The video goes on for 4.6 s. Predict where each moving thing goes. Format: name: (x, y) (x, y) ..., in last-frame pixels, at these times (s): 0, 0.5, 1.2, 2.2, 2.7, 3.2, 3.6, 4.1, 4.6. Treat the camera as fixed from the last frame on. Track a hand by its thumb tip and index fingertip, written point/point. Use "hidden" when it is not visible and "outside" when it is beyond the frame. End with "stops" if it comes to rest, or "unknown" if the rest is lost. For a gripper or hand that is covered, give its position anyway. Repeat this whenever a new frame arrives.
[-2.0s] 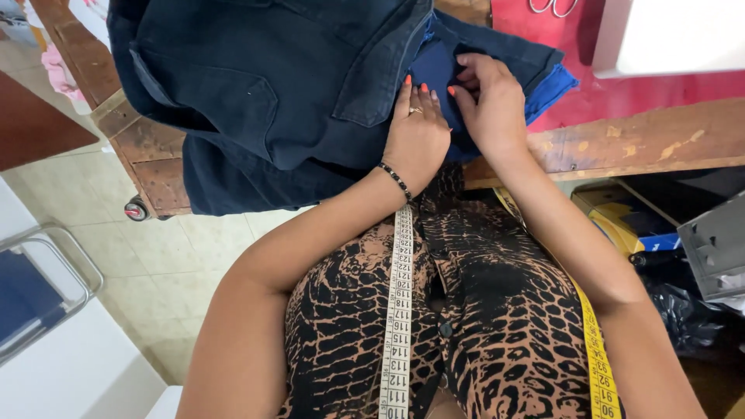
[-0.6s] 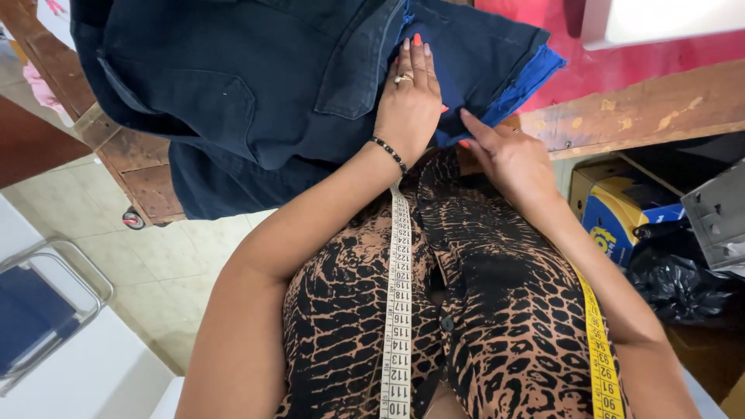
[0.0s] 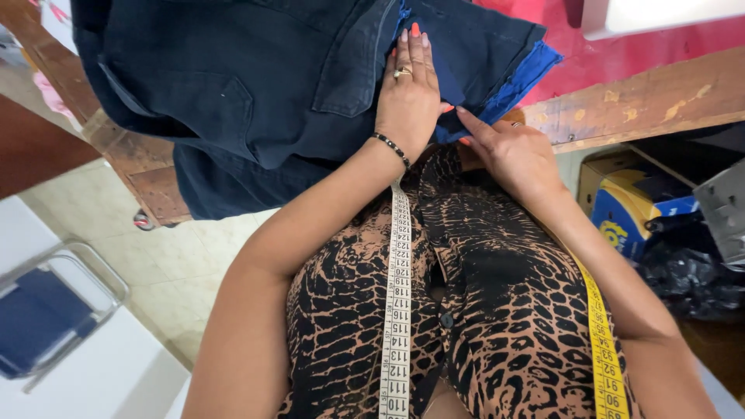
blue fabric patch: (446, 72) (449, 87) (448, 86) (438, 69) (435, 64) (428, 58) (432, 61) (429, 78) (431, 79)
left hand: (448, 103)/(425, 39) (443, 104)/(430, 45) (447, 104)/(430, 45) (438, 92)/(420, 50) (438, 96)/(419, 46) (439, 94)/(418, 51) (435, 100)/(419, 43) (404, 78)/(412, 46) (403, 77)/(408, 43)
right hand: (466, 143)/(464, 111) (491, 111)/(486, 103) (495, 112)/(494, 95) (457, 113)/(452, 77) (445, 89)/(448, 49) (435, 62)/(434, 50) (443, 70)/(443, 54) (463, 121)/(442, 102) (460, 147)/(441, 121)

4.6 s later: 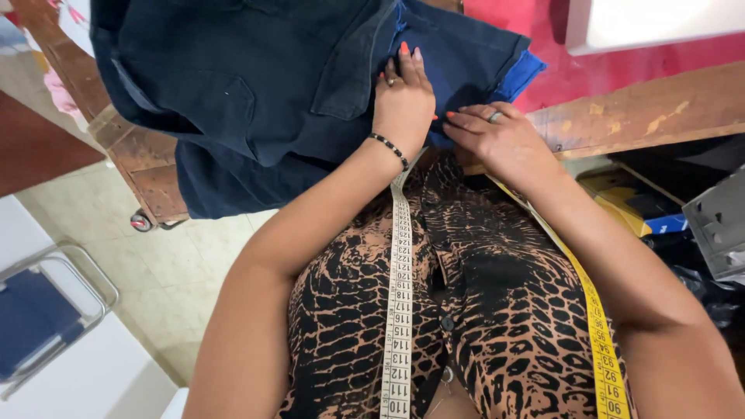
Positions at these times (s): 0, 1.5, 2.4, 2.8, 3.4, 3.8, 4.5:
blue fabric patch: (440, 84) hidden (147, 214) stops
right hand: (466, 151)/(448, 125) outside (561, 222)/(494, 191) outside outside (665, 80)/(659, 41) (613, 104)/(607, 129)

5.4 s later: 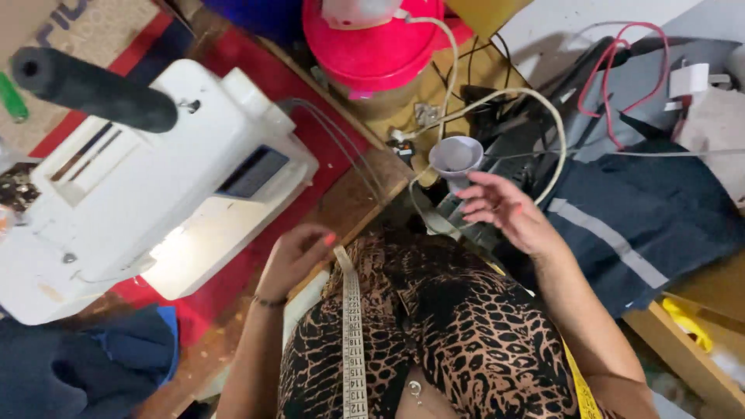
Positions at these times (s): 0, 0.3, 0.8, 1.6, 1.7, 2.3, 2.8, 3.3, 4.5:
cream iron power cord with plug: (561, 145) (510, 132) (461, 133) (465, 258) (480, 239) (490, 161) (495, 154) (492, 159) hidden
left hand: (334, 241)/(337, 233) (408, 182)/(403, 183) (372, 163)/(352, 144) (399, 210)/(426, 168) (361, 254)/(343, 212) (326, 242)/(316, 212) (338, 230)/(335, 204) (347, 233)/(349, 209) (375, 207)/(380, 199)
right hand: (509, 212)/(465, 181) (455, 202)/(450, 187) (374, 129)/(370, 135) (566, 86)/(508, 154) outside outside outside outside unknown

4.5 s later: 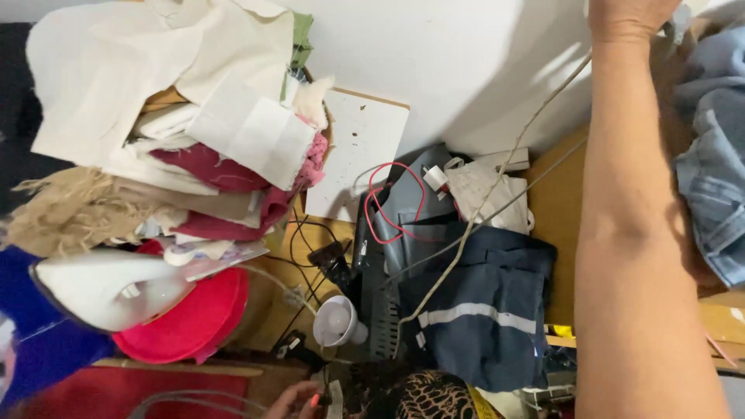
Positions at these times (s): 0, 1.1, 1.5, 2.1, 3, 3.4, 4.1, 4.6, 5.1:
navy work trousers: hidden hidden outside outside outside outside (140, 399) (158, 393) outside
blue fabric patch: hidden hidden outside hidden hidden hidden (280, 319) (300, 317) (300, 344)
left hand: (317, 392)/(320, 380) outside outside outside outside/(264, 394) (281, 355)/(263, 336) (285, 333)/(271, 311) (311, 341)/(283, 305) (308, 376)/(297, 352)

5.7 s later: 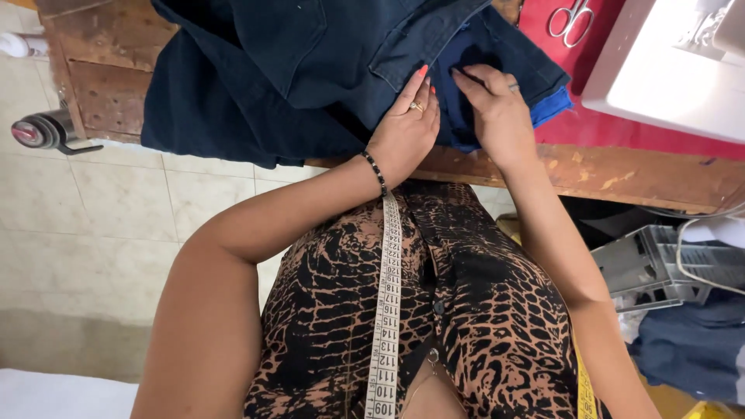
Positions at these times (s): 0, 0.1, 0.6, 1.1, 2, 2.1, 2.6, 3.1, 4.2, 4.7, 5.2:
navy work trousers: (326, 64) (326, 64) (326, 64) (326, 64) (294, 63) (295, 63) (296, 62) (296, 66) (310, 61) stops
blue fabric patch: (454, 93) (455, 96) (450, 79) (436, 101) (426, 106) (427, 106) (427, 100) (424, 101) (425, 103) (418, 95) (421, 112)
left hand: (432, 124)/(436, 100) (432, 126)/(436, 108) (444, 131)/(486, 68) (130, 11)/outside (428, 134)/(410, 75) (427, 134)/(412, 72) (421, 127)/(411, 75) (416, 128)/(412, 69) (417, 127)/(415, 73) (425, 150)/(405, 103) (411, 143)/(419, 129)
right hand: (473, 95)/(454, 71) (476, 107)/(463, 88) (462, 126)/(464, 97) (505, 160)/(512, 141) (467, 134)/(467, 142) (466, 133)/(466, 142) (464, 137)/(467, 149) (470, 126)/(469, 136) (441, 141)/(433, 117) (444, 138)/(429, 116) (427, 114)/(406, 89)

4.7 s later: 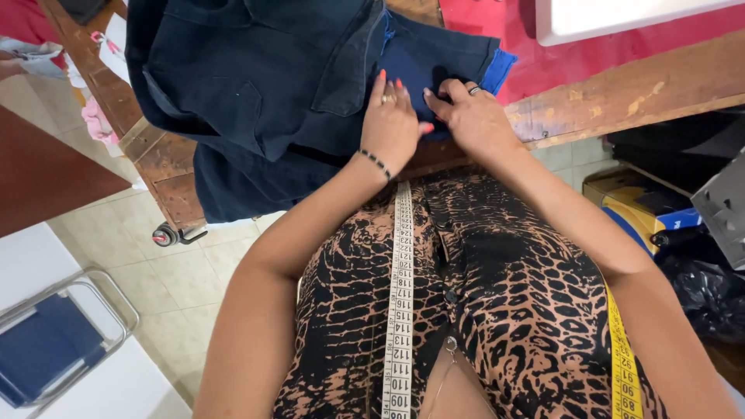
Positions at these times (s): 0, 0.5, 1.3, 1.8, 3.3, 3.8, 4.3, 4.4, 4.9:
blue fabric patch: (411, 77) (415, 94) (413, 96) (415, 94) (411, 90) (413, 74) (416, 71) (416, 63) (420, 71)
left hand: (434, 130)/(404, 87) (412, 128)/(419, 111) (410, 123)/(410, 125) (400, 106)/(399, 94) (400, 99)/(400, 68) (412, 96)/(401, 65) (409, 95)/(407, 66) (411, 94)/(410, 66) (423, 102)/(410, 70)
right hand: (448, 114)/(428, 95) (426, 93)/(399, 73) (435, 118)/(396, 78) (426, 103)/(392, 83) (427, 112)/(406, 95) (419, 92)/(422, 70) (421, 77)/(422, 60) (417, 66)/(423, 61) (423, 68)/(425, 71)

